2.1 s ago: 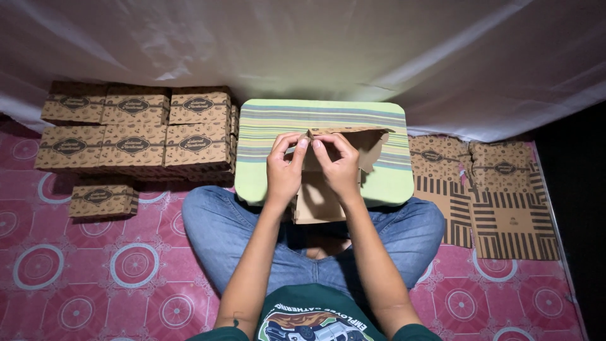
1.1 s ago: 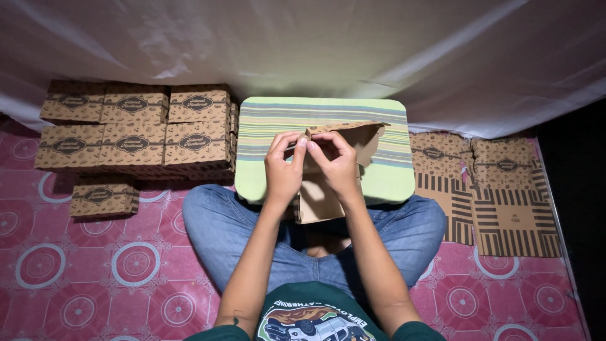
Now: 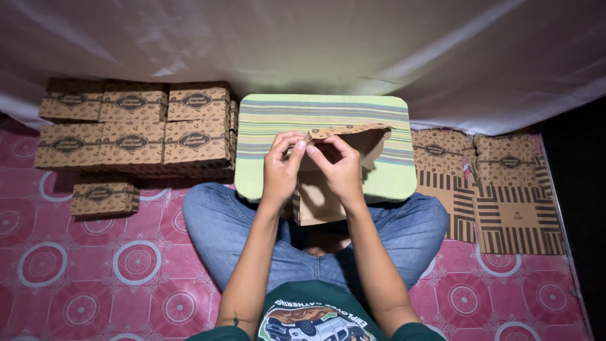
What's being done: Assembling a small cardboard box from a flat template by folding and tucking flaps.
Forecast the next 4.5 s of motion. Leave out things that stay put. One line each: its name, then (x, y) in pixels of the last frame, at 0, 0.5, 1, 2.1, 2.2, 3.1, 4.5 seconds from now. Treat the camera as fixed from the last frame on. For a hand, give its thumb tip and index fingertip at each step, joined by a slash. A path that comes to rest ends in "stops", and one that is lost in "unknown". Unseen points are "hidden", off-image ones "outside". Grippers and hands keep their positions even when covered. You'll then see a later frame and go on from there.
patterned brown cardboard box: (333, 172) (339, 172) (323, 174) (309, 185) (308, 184) (312, 202) (327, 197)
left hand: (303, 142)/(308, 139) (309, 142)/(308, 131) (280, 137)/(280, 130) (335, 180)/(332, 183) (328, 179)/(328, 181) (302, 168)/(304, 176) (341, 171)/(339, 164)
right hand: (308, 150)/(314, 143) (314, 147)/(314, 143) (366, 163)/(381, 160) (338, 176)/(338, 178) (336, 175)/(335, 176) (322, 174)/(323, 170) (350, 169)/(348, 167)

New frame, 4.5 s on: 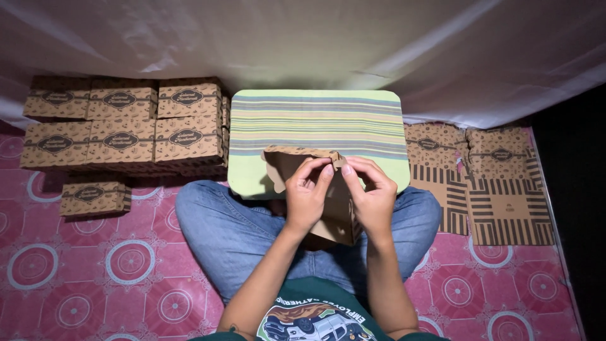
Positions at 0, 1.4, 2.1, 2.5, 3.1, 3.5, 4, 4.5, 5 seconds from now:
patterned brown cardboard box: (322, 193) (320, 193) (320, 190) (330, 185) (324, 146) (324, 146) (323, 148) (323, 149) (286, 165)
left hand: (335, 167)/(333, 159) (333, 169)/(328, 160) (342, 187)/(356, 169) (292, 155)/(283, 134) (284, 139)/(287, 123) (293, 172)/(296, 159) (296, 181)/(294, 165) (302, 173)/(289, 151) (277, 190)/(255, 181)
right hand: (344, 165)/(342, 162) (336, 170)/(339, 163) (366, 161)/(369, 148) (377, 148)/(377, 139) (365, 132)/(363, 119) (358, 171)/(353, 156) (350, 178)/(349, 160) (349, 171)/(357, 156) (314, 188)/(324, 170)

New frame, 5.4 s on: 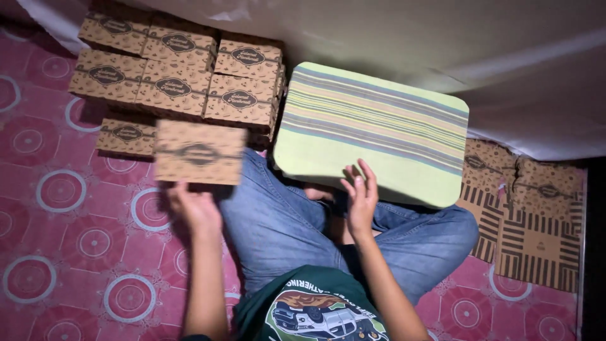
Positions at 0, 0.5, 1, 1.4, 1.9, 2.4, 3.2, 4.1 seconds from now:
patterned brown cardboard box: (200, 153) (178, 150) (183, 148) (181, 151) (191, 148) stops
left hand: (180, 175)/(175, 178) (157, 161)/(154, 169) (162, 158)/(162, 168) (160, 161)/(158, 171) (244, 165)/(241, 157) (325, 177)/(330, 172) stops
right hand: (358, 177)/(361, 160) (375, 181)/(374, 168) (378, 183)/(375, 172) (387, 190)/(384, 182) (470, 239)/(484, 234) (450, 242)/(450, 228) (456, 239)/(455, 228) (456, 245)/(454, 239)

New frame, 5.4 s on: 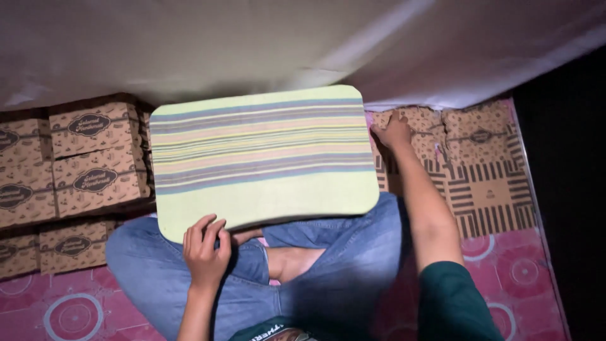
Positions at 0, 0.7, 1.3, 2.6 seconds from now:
right hand: (374, 127)/(397, 113) (390, 122)/(402, 103) (395, 125)/(408, 112) (453, 137)/(461, 116)

